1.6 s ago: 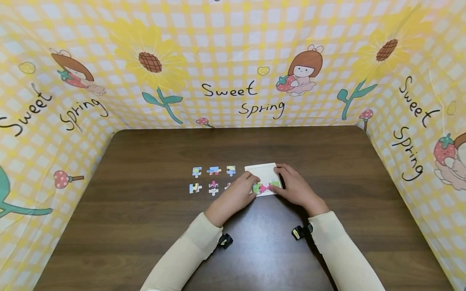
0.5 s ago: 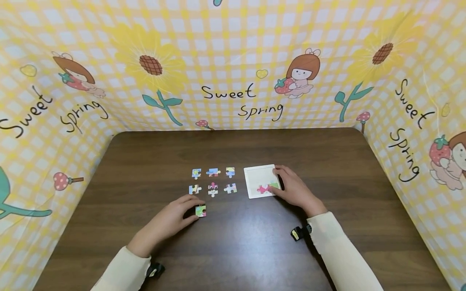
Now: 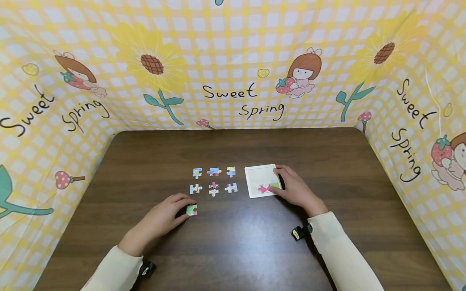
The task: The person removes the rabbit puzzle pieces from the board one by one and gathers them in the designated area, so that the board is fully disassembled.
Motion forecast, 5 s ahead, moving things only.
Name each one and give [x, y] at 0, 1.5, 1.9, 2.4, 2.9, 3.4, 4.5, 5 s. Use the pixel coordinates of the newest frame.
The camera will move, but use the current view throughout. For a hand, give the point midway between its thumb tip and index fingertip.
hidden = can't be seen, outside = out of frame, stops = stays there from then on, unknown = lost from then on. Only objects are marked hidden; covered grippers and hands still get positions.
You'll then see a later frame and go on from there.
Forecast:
left hand: [186, 208] [249, 190] [261, 184] [263, 184] [260, 186] [258, 189] [258, 187] [255, 185]

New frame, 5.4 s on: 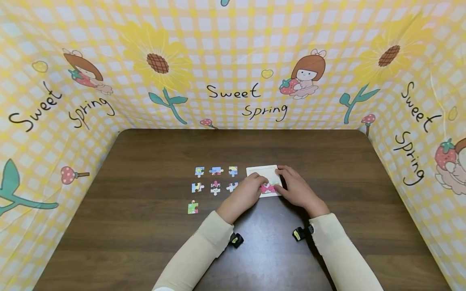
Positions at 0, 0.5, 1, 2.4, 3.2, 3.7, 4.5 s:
pink puzzle piece: [267, 189] [255, 190] [221, 198] [216, 208] stops
left hand: [257, 184] [245, 186] [212, 194] [215, 198] [262, 184] [268, 186] [268, 187]

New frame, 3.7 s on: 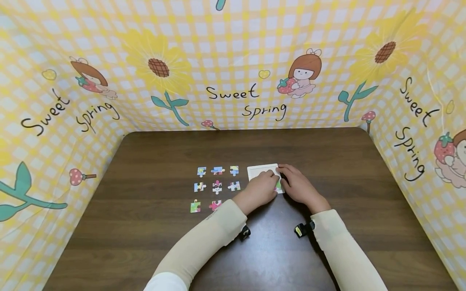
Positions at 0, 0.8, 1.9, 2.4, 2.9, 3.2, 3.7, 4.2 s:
green and pink corner puzzle piece: [277, 185] [277, 186] [276, 186] [275, 186] [273, 187] [263, 186] [239, 195] [235, 201]
left hand: [268, 185] [269, 186] [269, 184] [266, 182] [264, 181] [255, 182] [232, 190] [227, 197]

